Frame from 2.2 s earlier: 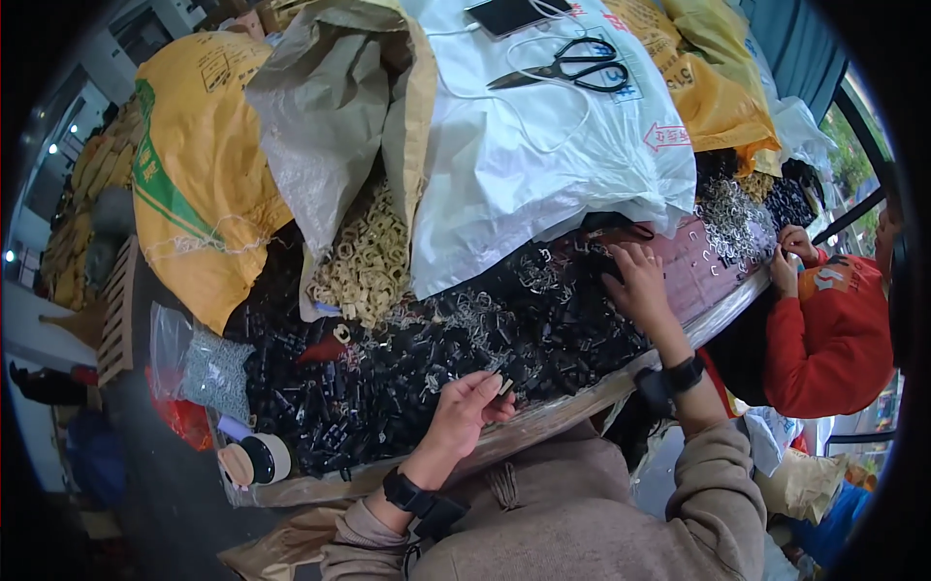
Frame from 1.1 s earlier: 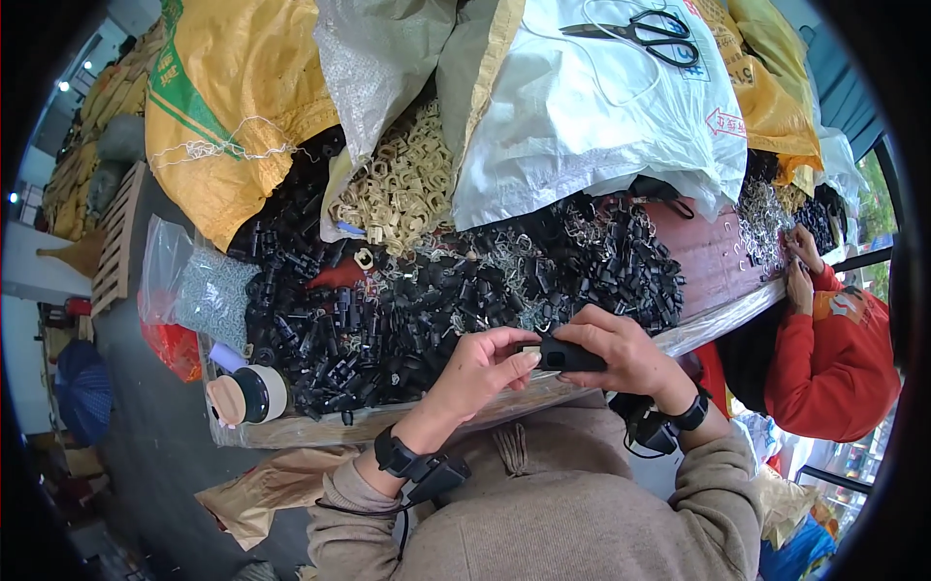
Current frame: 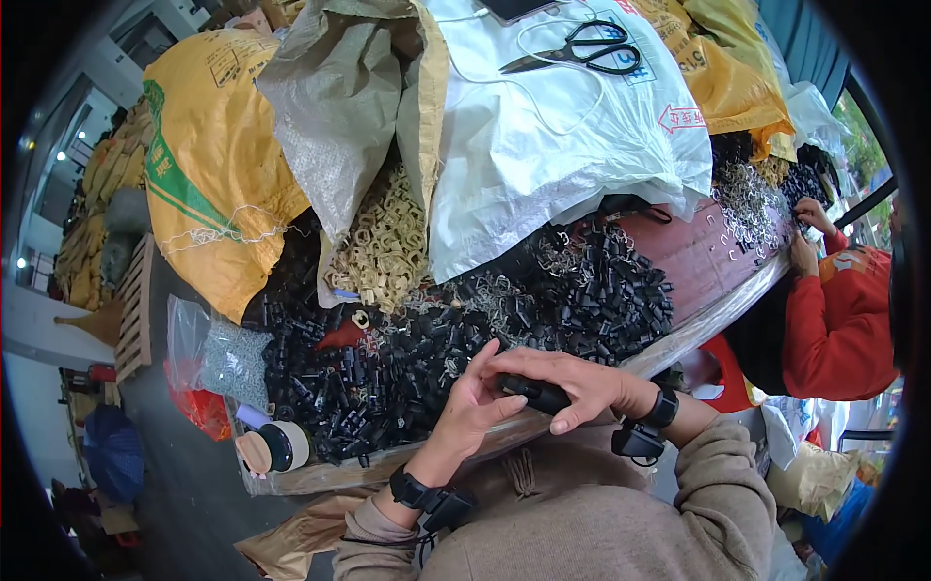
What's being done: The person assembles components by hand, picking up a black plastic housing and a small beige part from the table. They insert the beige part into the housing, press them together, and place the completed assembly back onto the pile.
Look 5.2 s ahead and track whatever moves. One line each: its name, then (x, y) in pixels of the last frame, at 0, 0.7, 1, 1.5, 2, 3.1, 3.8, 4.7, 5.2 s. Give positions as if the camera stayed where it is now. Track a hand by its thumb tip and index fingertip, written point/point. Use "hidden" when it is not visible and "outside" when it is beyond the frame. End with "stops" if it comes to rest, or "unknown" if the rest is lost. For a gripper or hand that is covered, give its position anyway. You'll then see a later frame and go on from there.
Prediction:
black cylindrical plastic housing: (541, 394) (551, 386) (553, 387) (549, 393) (668, 394) hidden hidden hidden hidden
black socket core with beige collar: (508, 383) (521, 370) hidden hidden hidden hidden hidden hidden hidden
black plastic socket core: hidden hidden hidden hidden hidden hidden (455, 373) (486, 374) (482, 375)
left hand: (524, 401)/(497, 338) (526, 387)/(518, 347) (529, 389)/(513, 346) (552, 407)/(528, 352) (435, 357)/(420, 326) (367, 327)/(357, 315) (437, 369)/(451, 362) (505, 372)/(501, 371) (501, 370)/(502, 372)
right hand: (555, 436)/(494, 364) (571, 363)/(513, 346) (570, 369)/(525, 362) (554, 416)/(540, 370) (659, 418)/(661, 386) (532, 378)/(528, 370) (525, 353)/(526, 354) (513, 364)/(514, 376) (518, 371)/(521, 363)

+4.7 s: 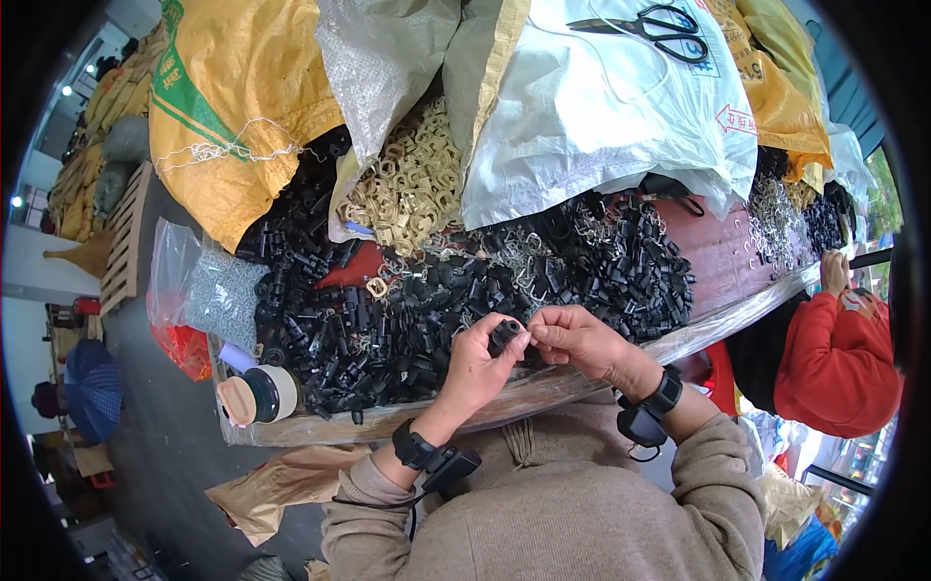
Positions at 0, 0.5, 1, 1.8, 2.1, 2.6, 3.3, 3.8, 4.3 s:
black plastic socket core: (505, 336) (502, 336) (516, 340) (539, 343) (544, 339) (543, 337) (533, 324) (523, 324) (525, 331)
left hand: (526, 337)/(521, 334) (524, 334)/(523, 336) (519, 338)/(532, 322) (534, 354)/(546, 340) (541, 351)/(553, 340) (543, 346)/(551, 341) (522, 328)/(535, 320) (511, 327)/(521, 323) (511, 332)/(524, 324)
right hand: (538, 330)/(535, 342) (542, 337)/(546, 329) (551, 338)/(552, 334) (554, 366)/(555, 357) (557, 360)/(561, 352) (561, 355)/(559, 349) (650, 217)/(650, 211) (623, 208)/(628, 184) (605, 219)/(610, 179)

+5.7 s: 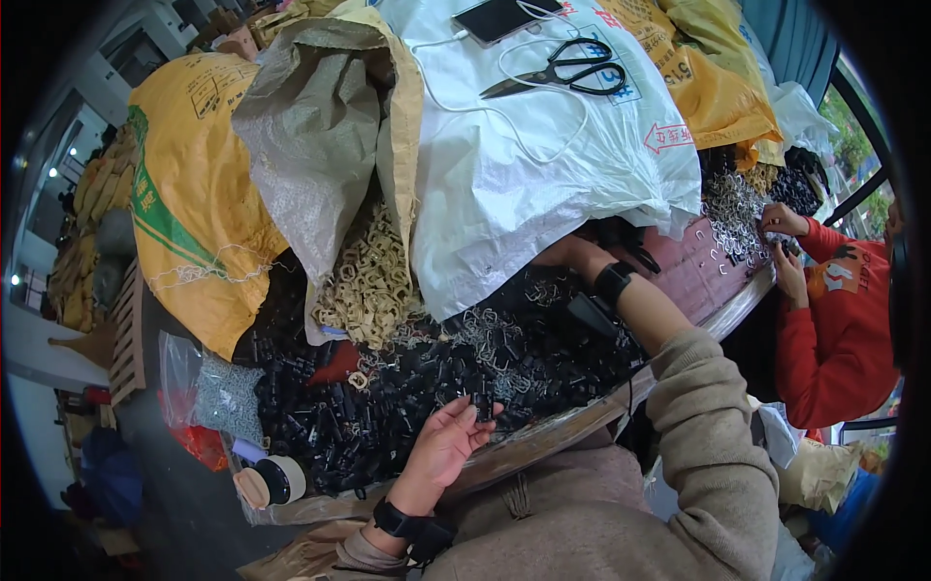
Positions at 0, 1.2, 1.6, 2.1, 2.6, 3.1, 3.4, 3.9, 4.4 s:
black plastic socket core: (483, 405) (470, 420) (471, 416) (477, 418) (480, 414) (470, 412) (463, 403) (474, 416) (472, 416)
right hand: (519, 259)/(508, 224) (509, 280)/(494, 251) (513, 312)/(498, 280) (574, 295)/(560, 267) (600, 252)/(602, 240) (568, 204)/(569, 179) (544, 213)/(543, 184) (552, 240)/(542, 210) (591, 236)/(597, 236)

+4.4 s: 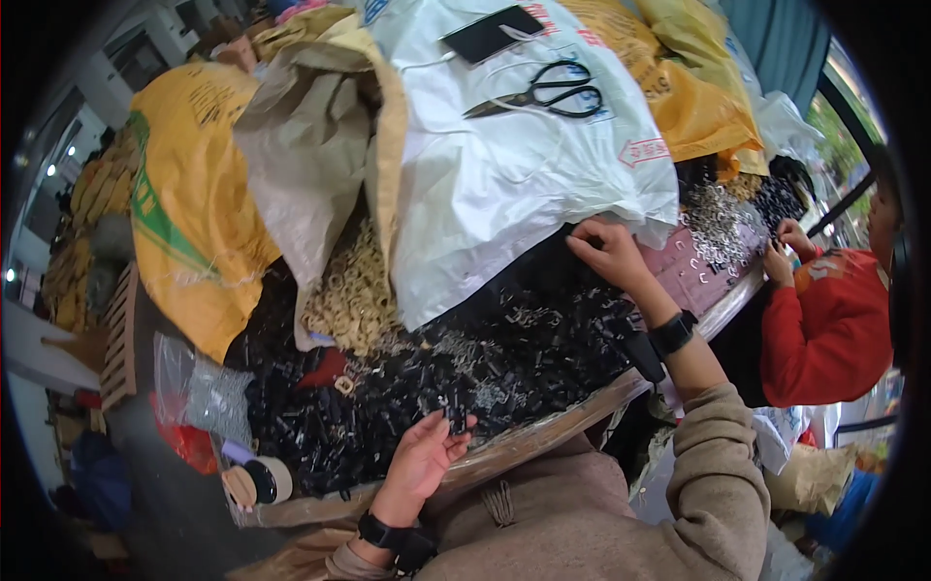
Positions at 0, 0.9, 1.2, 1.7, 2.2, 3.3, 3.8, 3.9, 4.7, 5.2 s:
black plastic socket core: (457, 418) (429, 414) (429, 423) (414, 432) (405, 436) (398, 440) (412, 429) (417, 425) (453, 427) (455, 426)
small U-shaped metal clip: hidden hidden hidden hidden hidden hidden (435, 374) (445, 390) (470, 429) (478, 416)
black cylindrical plastic housing: hidden hidden (505, 307) (488, 323) stops
left hand: (442, 422)/(456, 411) (414, 419)/(428, 407) (415, 429)/(429, 416) (400, 439)/(417, 426) (390, 442)/(407, 429) (382, 446)/(399, 433) (397, 433)/(414, 421) (404, 429)/(421, 416) (434, 428)/(460, 417) (439, 429)/(459, 415)
right hand: (573, 247)/(580, 246) (518, 221)/(512, 197) (532, 276)/(518, 248) (472, 378)/(462, 371) (401, 352)/(388, 339) (404, 358)/(402, 347) (443, 375)/(446, 380) (454, 390)/(457, 394) (481, 428)/(480, 422) (485, 412)/(493, 414)

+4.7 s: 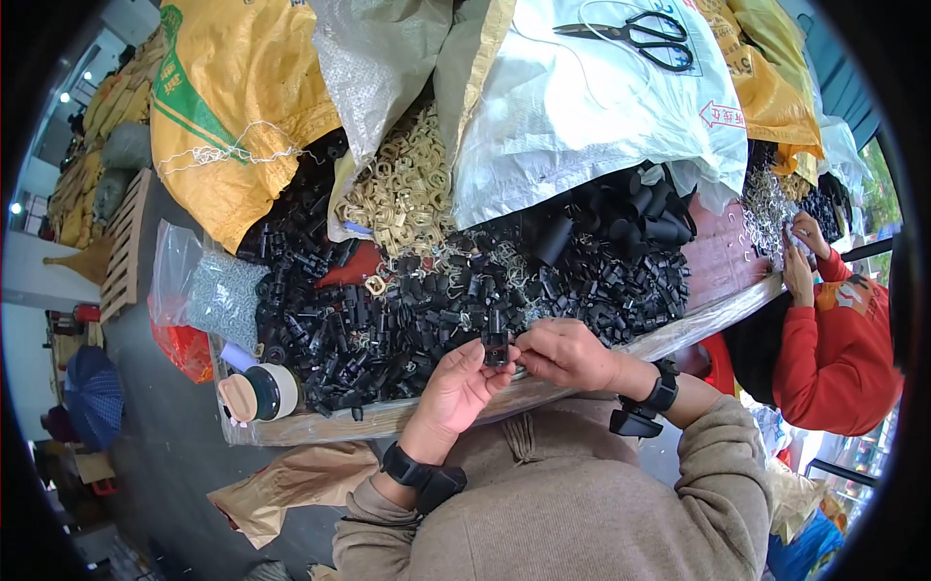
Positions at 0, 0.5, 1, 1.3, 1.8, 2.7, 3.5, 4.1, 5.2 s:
black plastic socket core: (496, 349) (499, 348) (507, 349) (509, 355) (510, 359) (509, 362) (516, 370) (520, 370) (503, 367)
small U-shaped metal clip: (514, 353) (522, 340) (523, 362) (521, 371) (522, 374) hidden (517, 391) (517, 393) hidden
left hand: (476, 346)/(503, 338) (482, 348)/(502, 336) (489, 356)/(506, 343) (490, 359)/(507, 350) (492, 361)/(508, 354) (492, 368)/(508, 358) (501, 384)/(519, 370) (504, 384)/(521, 368) (493, 377)/(504, 366)
right hand: (526, 354)/(526, 347) (532, 337)/(538, 340) (531, 353)/(536, 350) (530, 362)/(532, 356) (528, 362)/(534, 356) (525, 375)/(529, 365) (544, 395)/(535, 389) (546, 397)/(536, 389) (518, 386)/(521, 374)

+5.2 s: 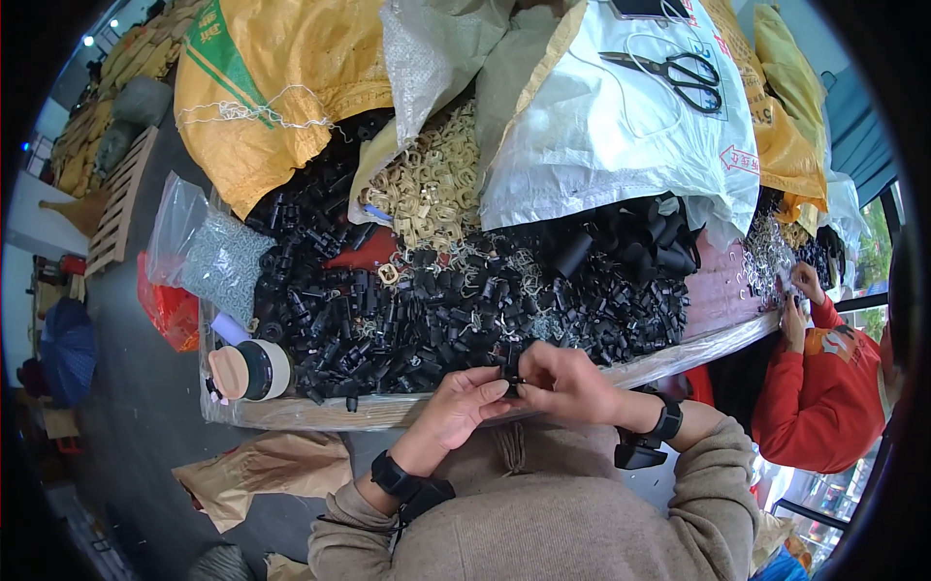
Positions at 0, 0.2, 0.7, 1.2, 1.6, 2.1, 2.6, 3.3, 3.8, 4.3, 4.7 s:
black plastic socket core: (511, 372) (500, 369) (422, 352) (413, 347) (490, 361) (520, 373) (517, 384) (490, 330) (485, 336) (513, 323) (524, 338)
small beige plastic collar: (387, 273) (387, 273) (388, 271) (400, 285) (515, 335) (531, 363) (529, 376) (490, 343) (486, 348) (513, 336) (524, 342)
left hand: (499, 381)/(509, 372) (487, 382)/(501, 371) (410, 360)/(423, 346) (398, 350)/(409, 339) (468, 346)/(489, 346) (506, 353)/(530, 361) (500, 362)/(524, 376) (485, 347)/(491, 331) (479, 351)/(484, 336) (508, 342)/(511, 325) (515, 343)/(517, 325)
right hand: (524, 392)/(530, 380) (508, 386)/(512, 367) (393, 278)/(405, 265) (416, 293)/(419, 281) (529, 333)/(516, 319) (549, 367)/(539, 345) (547, 380)/(534, 362) (543, 322)/(543, 306) (533, 315)/(535, 299) (558, 321)/(547, 309) (549, 356)/(543, 342)

